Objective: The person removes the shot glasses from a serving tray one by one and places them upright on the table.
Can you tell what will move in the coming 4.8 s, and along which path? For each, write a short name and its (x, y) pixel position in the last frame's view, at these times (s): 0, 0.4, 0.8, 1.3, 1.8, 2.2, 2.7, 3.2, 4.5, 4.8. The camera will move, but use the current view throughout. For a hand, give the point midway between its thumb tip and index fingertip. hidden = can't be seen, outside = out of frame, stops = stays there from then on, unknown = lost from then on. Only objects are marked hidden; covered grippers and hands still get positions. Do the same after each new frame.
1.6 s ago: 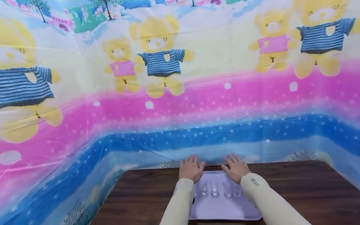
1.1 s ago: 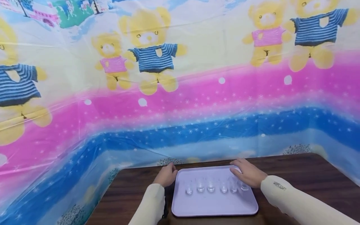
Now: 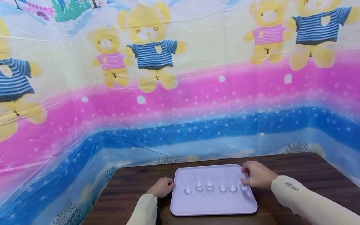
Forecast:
clear shot glass: (244, 182) (245, 171) (249, 166) (248, 166) stops
clear shot glass: (232, 184) (232, 184) (232, 184) (232, 184) (232, 184) (232, 184) (232, 184) (235, 175) (252, 176) (251, 176)
right hand: (235, 174) (238, 166) (241, 161) (240, 161) (235, 158) (227, 172) (225, 177) (228, 169) (244, 170) (244, 170)

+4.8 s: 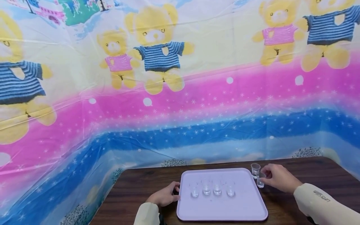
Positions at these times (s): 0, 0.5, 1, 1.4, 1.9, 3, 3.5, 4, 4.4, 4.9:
clear shot glass: (231, 189) (231, 189) (231, 189) (231, 189) (231, 189) (258, 181) (264, 186) stops
right hand: (253, 174) (251, 173) (243, 169) (236, 173) (225, 180) (250, 174) (256, 179) (256, 179) (255, 179) (239, 170)

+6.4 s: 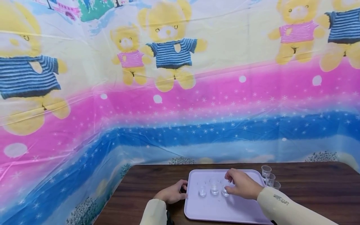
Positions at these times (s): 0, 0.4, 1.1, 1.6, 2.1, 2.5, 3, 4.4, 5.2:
clear shot glass: (226, 188) (234, 188) (259, 188) (277, 194) (281, 199) stops
clear shot glass: (214, 187) (214, 187) (214, 187) (214, 187) (214, 187) (214, 187) (214, 187) (214, 186) (232, 184)
right hand: (220, 181) (227, 180) (251, 180) (269, 186) (272, 191) (270, 188) (249, 178) (207, 179) (225, 177)

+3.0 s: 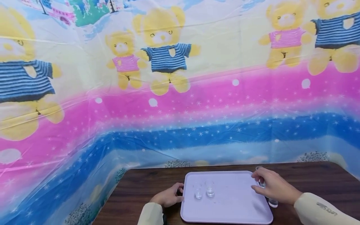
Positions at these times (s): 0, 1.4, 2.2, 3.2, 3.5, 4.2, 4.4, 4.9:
clear shot glass: (210, 190) (210, 188) (227, 185) (263, 197) (273, 203) (279, 207) stops
right hand: (244, 179) (202, 181) (220, 179) (254, 189) (264, 195) (269, 198) (270, 199) (268, 195)

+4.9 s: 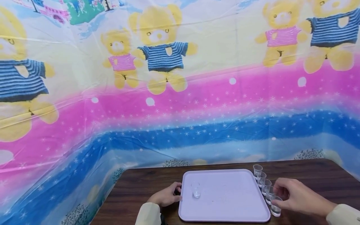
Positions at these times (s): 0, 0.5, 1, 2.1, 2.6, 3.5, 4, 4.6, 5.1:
clear shot glass: (196, 191) (196, 191) (196, 191) (196, 191) (196, 191) (199, 185) (211, 184) (230, 182) (248, 192)
right hand: (265, 194) (248, 184) (227, 178) (199, 176) (190, 181) (193, 179) (202, 178) (221, 176) (239, 185)

